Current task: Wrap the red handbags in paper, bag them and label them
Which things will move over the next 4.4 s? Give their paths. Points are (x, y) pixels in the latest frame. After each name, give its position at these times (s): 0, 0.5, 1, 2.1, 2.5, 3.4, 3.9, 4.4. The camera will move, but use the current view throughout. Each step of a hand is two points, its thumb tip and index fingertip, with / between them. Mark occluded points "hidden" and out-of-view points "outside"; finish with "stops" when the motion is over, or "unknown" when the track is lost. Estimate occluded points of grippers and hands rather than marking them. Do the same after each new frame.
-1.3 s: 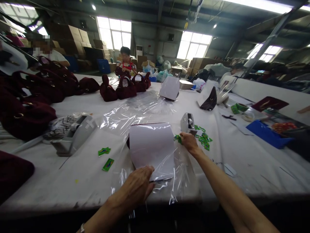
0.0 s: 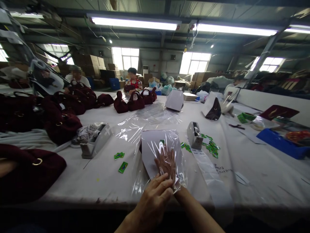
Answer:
red handbag wrapped in white paper and clear plastic: (160, 154) (160, 151) (161, 154) (161, 154) (161, 155) (164, 148) (165, 150) (164, 153)
small green label: (162, 143) (160, 135) (162, 135) (162, 138) (162, 138) (167, 135) (168, 137) (166, 139)
left hand: (166, 196)/(175, 194) (162, 163)/(166, 163) (158, 144)/(162, 141) (166, 157)/(166, 148) (167, 164)/(167, 150) (163, 157)/(158, 155) (161, 171)/(157, 177) (147, 190)/(146, 185)
right hand: (157, 159)/(158, 146) (156, 150)/(152, 145) (159, 153)/(157, 141) (176, 177)/(171, 169) (188, 170)/(184, 167) (171, 156)/(168, 146) (168, 164)/(169, 147) (163, 170)/(167, 151)

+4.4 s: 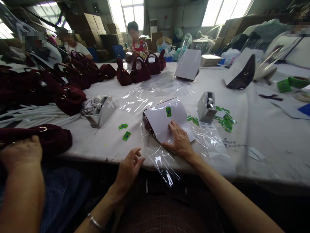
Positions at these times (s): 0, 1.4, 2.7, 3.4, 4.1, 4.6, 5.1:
left hand: (145, 157)/(145, 152) (156, 163)/(161, 162) (163, 135)/(161, 137) (168, 140)/(172, 136) (162, 143)/(170, 138) stops
right hand: (164, 141)/(169, 123) (169, 142)/(168, 124) (173, 145)/(170, 135) (170, 145)/(169, 134) (216, 107)/(215, 110) (215, 102)/(214, 106) (211, 117)/(214, 121)

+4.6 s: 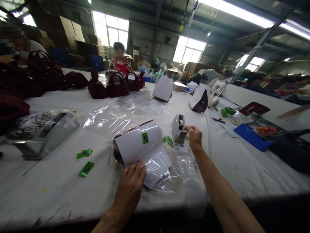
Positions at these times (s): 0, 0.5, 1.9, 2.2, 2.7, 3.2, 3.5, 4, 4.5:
right hand: (186, 126)/(185, 129) (184, 140)/(186, 143) (187, 147)/(190, 150) (194, 154)/(198, 157) (188, 140)/(197, 148) (187, 142)/(195, 144) (200, 147)/(210, 156) (231, 195)/(240, 210) (226, 213)/(235, 215)

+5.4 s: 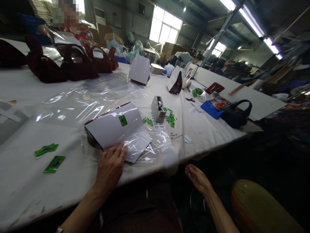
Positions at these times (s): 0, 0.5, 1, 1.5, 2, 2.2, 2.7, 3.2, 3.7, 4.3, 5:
red handbag wrapped in white paper and clear plastic: (118, 133) (117, 133) (117, 132) (117, 132) (119, 134) (121, 136) (119, 135) (120, 134) (120, 134) (123, 134) (115, 143)
small green label: (123, 120) (123, 120) (123, 120) (123, 120) (123, 120) (123, 120) (123, 120) (123, 120) (123, 120) (122, 121) (110, 132)
left hand: (120, 155)/(126, 147) (119, 156)/(127, 147) (115, 155)/(126, 147) (116, 155)/(126, 147) (115, 157)/(126, 148) (114, 158)/(126, 148) (117, 156)/(126, 147) (121, 156)/(127, 148) (121, 155)/(126, 147) (121, 155)/(126, 147) (101, 166)/(99, 162)
right hand: (187, 166)/(190, 164) (194, 161)/(197, 160) (194, 156)/(199, 155) (198, 149)/(199, 148) (170, 108)/(170, 111) (161, 106)/(162, 110) (164, 118)/(165, 119) (134, 140)/(139, 143) (128, 140)/(133, 136) (136, 116)/(137, 118) (141, 160)/(144, 157)

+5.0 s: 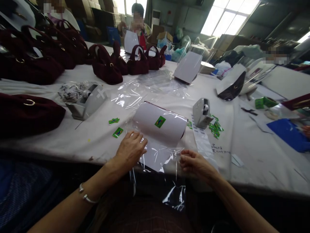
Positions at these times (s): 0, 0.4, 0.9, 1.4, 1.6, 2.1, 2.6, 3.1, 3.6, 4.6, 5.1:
left hand: (146, 146)/(145, 143) (147, 154)/(150, 155) (153, 164)/(156, 160) (151, 149)/(151, 142) (149, 151)/(147, 137) (149, 152)/(150, 136) (150, 151)/(149, 136) (133, 181)/(141, 167) (153, 169)/(152, 156) (157, 168)/(153, 155) (155, 165)/(154, 154)
right hand: (180, 157)/(181, 156) (188, 162)/(188, 158) (186, 179)/(178, 179) (161, 145)/(162, 148) (162, 148)/(164, 150) (162, 149)/(163, 146) (159, 152)/(151, 146) (152, 158)/(151, 145) (168, 156)/(162, 152) (160, 143)/(155, 137) (214, 112)/(215, 117)

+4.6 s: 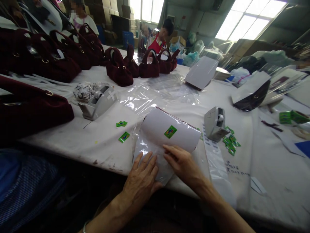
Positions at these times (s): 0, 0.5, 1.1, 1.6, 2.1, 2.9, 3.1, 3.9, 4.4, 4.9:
right hand: (169, 155)/(163, 147) (232, 125)/(231, 131) (231, 123)/(233, 125) (199, 145)/(199, 147) (159, 154)/(161, 156) (160, 162)/(158, 142) (161, 168)/(161, 153) (162, 167)/(159, 151) (167, 164)/(159, 151) (175, 150)/(164, 147)

